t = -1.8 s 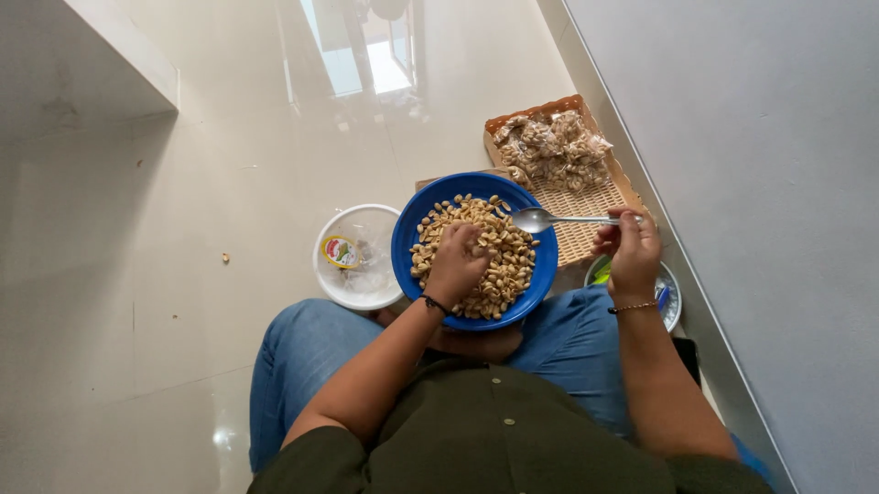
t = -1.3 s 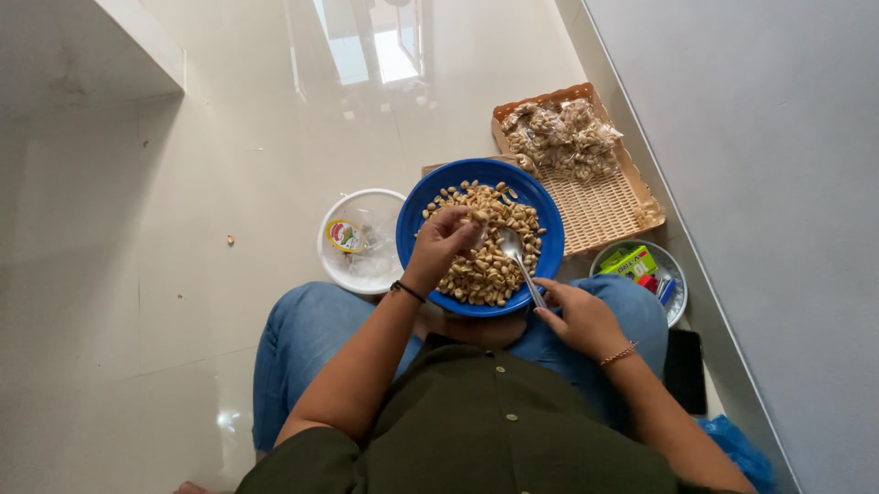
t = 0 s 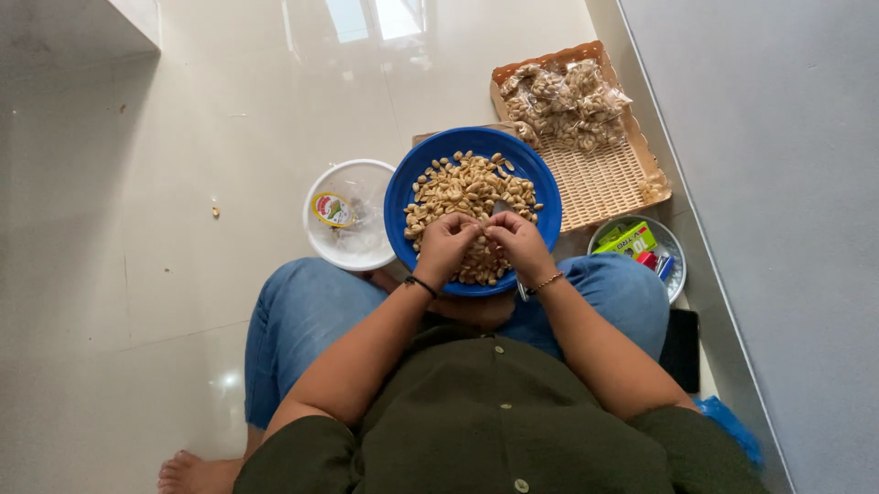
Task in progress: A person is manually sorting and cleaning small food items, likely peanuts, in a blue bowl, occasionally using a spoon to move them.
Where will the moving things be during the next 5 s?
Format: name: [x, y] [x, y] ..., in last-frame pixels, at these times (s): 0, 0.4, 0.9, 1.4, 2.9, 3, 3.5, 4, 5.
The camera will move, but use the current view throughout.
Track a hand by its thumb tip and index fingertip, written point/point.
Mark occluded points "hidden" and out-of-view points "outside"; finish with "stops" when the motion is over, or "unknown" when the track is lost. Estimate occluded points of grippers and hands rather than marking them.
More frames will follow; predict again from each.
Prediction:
small clear plastic peanut bag: [482, 242] [485, 224] [627, 163] [670, 174] [666, 178] [666, 178] [666, 179] hidden hidden
left hand: [473, 224]/[476, 225] [480, 229]/[477, 216] [433, 219]/[431, 191] [408, 238]/[406, 222] [414, 241]/[413, 226] [414, 242]/[414, 226] [416, 243]/[415, 226] [418, 246]/[416, 229] [372, 220]/[367, 201]
right hand: [486, 230]/[486, 228] [482, 222]/[484, 209] [626, 164]/[629, 163] [665, 171]/[670, 176] [667, 182]/[677, 181] [668, 179]/[676, 182] [664, 183]/[672, 164] [660, 188]/[658, 185] [631, 173]/[636, 164]

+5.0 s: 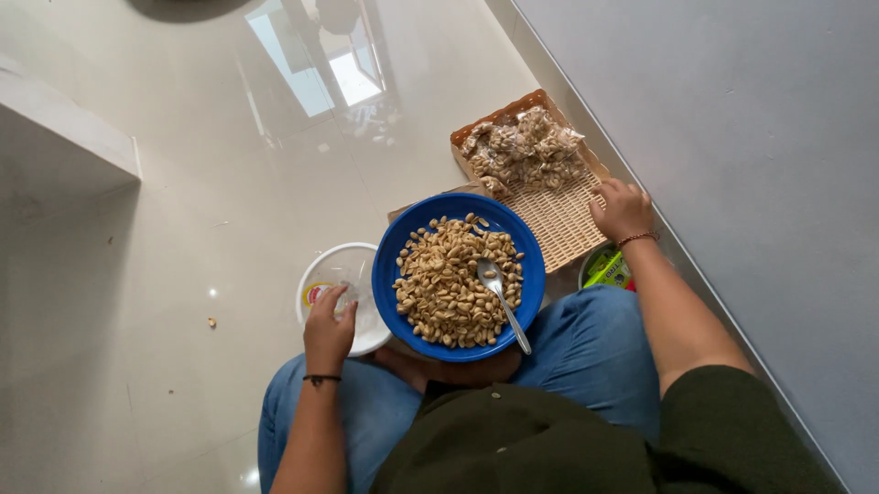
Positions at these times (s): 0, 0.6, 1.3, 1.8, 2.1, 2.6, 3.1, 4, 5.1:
small clear plastic peanut bag: hidden [344, 295] [341, 284] [416, 274] [428, 278] [421, 277] [426, 282] [443, 301] [437, 306]
left hand: [355, 304]/[347, 287] [351, 317]/[352, 296] [339, 283]/[326, 265] [409, 260]/[386, 236] [429, 277]/[420, 272] [415, 273]/[412, 281] [419, 276]/[421, 291] [444, 310]/[442, 287] [444, 311]/[438, 304]
right hand: [593, 204]/[595, 194] [560, 225]/[561, 220] [555, 221]/[553, 214] [429, 270]/[422, 269] [429, 275]/[436, 275] [428, 281]/[425, 268] [434, 283]/[435, 279] [450, 295]/[444, 294] [451, 309]/[432, 309]

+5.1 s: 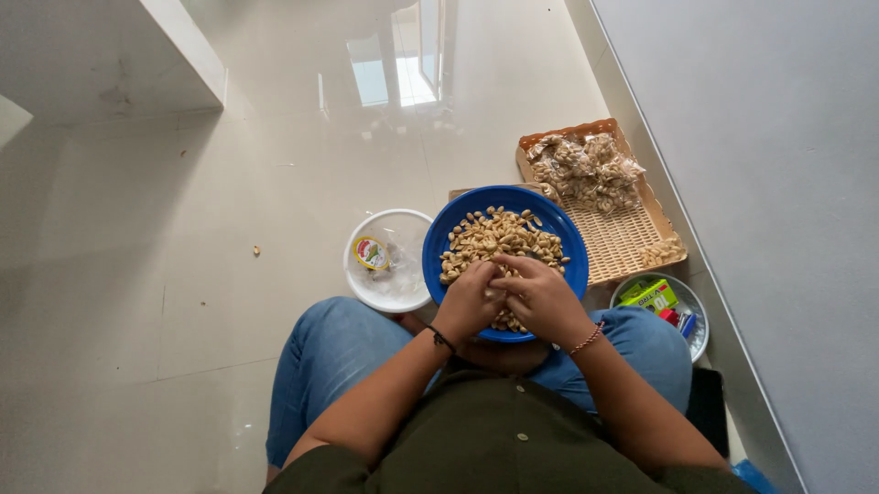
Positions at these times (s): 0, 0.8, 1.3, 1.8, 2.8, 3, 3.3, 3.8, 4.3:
metal spoon: [549, 306] [549, 306] [549, 306] [540, 301] [571, 271] [563, 259] [538, 261] [559, 254] [563, 242]
small clear plastic peanut bag: [496, 287] [496, 291] [489, 288] [469, 270] [466, 270] [465, 269] [466, 267] [477, 254] [494, 257]
left hand: [500, 294]/[497, 285] [500, 299]/[503, 282] [499, 290]/[492, 279] [482, 269]/[473, 261] [483, 270]/[472, 261] [482, 271]/[471, 262] [481, 268]/[469, 261] [489, 253]/[481, 246] [504, 261]/[495, 248]
right hand: [510, 293]/[491, 288] [502, 292]/[493, 291] [550, 293]/[522, 280] [554, 353]/[532, 325] [597, 273]/[594, 269] [597, 245]/[582, 250] [565, 251]/[548, 251] [607, 244]/[587, 245] [624, 228]/[601, 228]

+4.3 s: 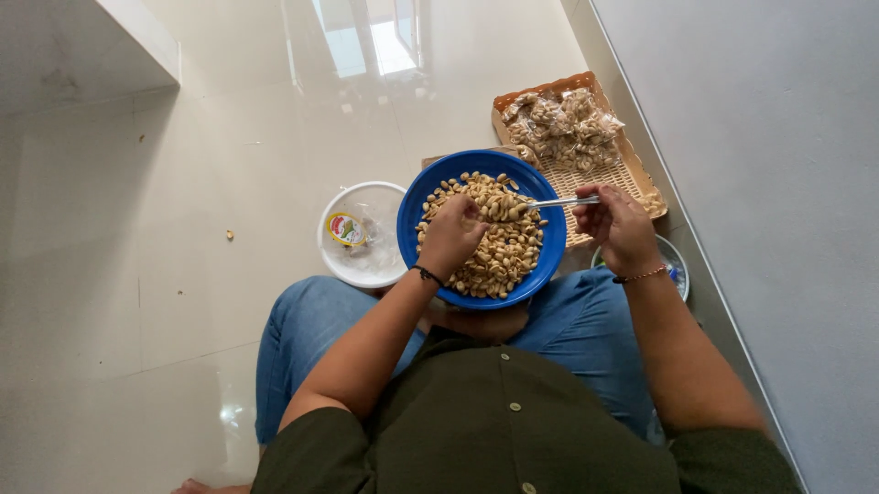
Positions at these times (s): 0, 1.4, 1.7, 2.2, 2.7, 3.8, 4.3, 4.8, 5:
metal spoon: [544, 204] [539, 210] [534, 213] [519, 214] [525, 209] [547, 219] [538, 200] [554, 197] [550, 221]
small clear plastic peanut bag: [475, 224] [490, 228] [495, 230] [493, 227] [494, 225] [475, 211] stops
left hand: [485, 227]/[475, 215] [495, 239]/[487, 225] [495, 242]/[494, 225] [499, 238]/[495, 224] [502, 236]/[496, 217] [484, 212]/[481, 198] [490, 221]/[485, 199] [488, 217]/[486, 194] [484, 215]/[483, 191]
right hand: [606, 186]/[582, 187] [580, 188]/[560, 195] [564, 194]/[547, 202] [537, 197]/[523, 205] [543, 192]/[531, 200] [593, 203]/[574, 206] [568, 184]/[549, 189] [577, 210]/[562, 206] [572, 228]/[559, 220]

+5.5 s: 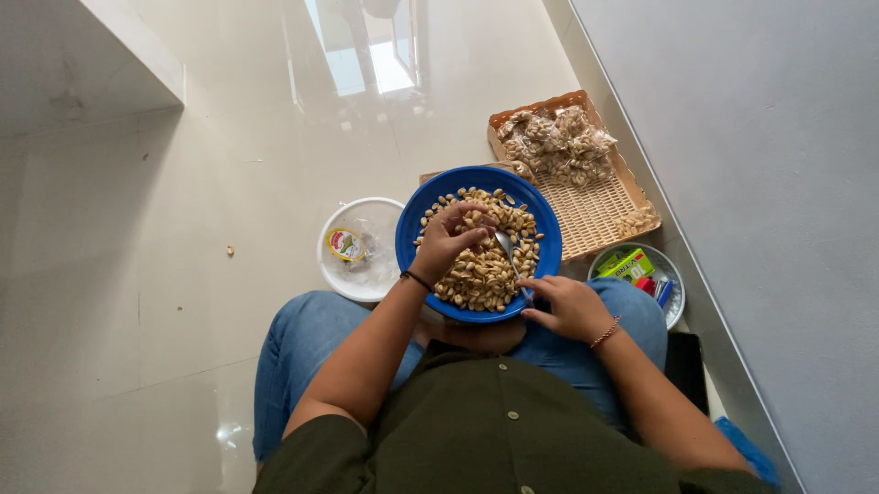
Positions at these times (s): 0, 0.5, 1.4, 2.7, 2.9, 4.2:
small clear plastic peanut bag: [475, 229] [474, 237] [494, 252] [490, 264] [488, 263] [487, 222]
left hand: [485, 231]/[484, 208] [481, 224]/[486, 218] [492, 243]/[492, 238] [488, 256]/[491, 252] [488, 252]/[490, 250] [499, 235]/[486, 205]
right hand: [526, 313]/[519, 283] [532, 287]/[528, 272] [500, 250]/[501, 238] [495, 251]/[493, 255] [489, 257]/[490, 250] [493, 232]/[494, 221]

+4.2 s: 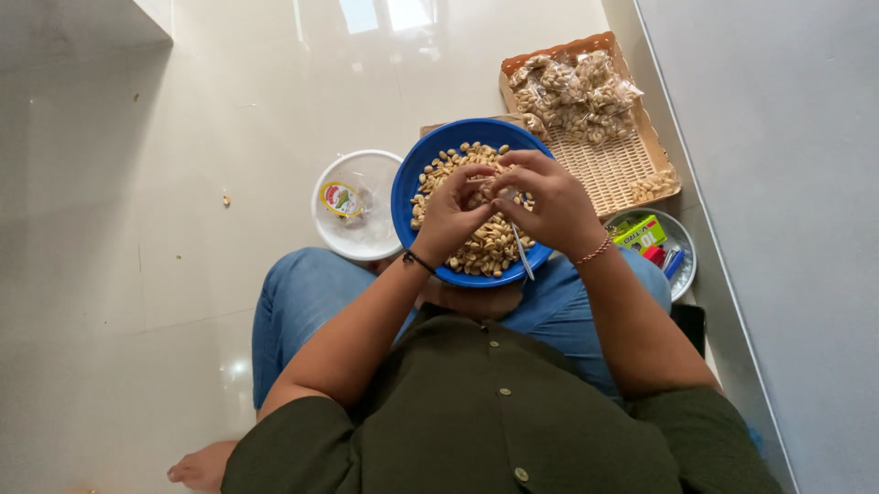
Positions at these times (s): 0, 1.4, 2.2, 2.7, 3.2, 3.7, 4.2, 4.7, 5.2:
small clear plastic peanut bag: [489, 189] [655, 187] [672, 179] [660, 179] [662, 184] [664, 190] [667, 198] stops
left hand: [501, 204]/[489, 170] [331, 275]/[316, 251] [333, 276]/[317, 253] [330, 277]/[316, 256] [328, 276]/[319, 259] [329, 271]/[318, 256] [387, 218]/[381, 190] [391, 225]/[387, 205] [364, 208]/[353, 188]
right hand: [494, 201]/[494, 189] [664, 178]/[668, 178] [646, 188]/[642, 190] [653, 188]/[656, 174] [640, 199]/[651, 183] [636, 191]/[656, 175] [599, 192]/[603, 185] [604, 201]/[608, 197] [595, 203]/[596, 198]

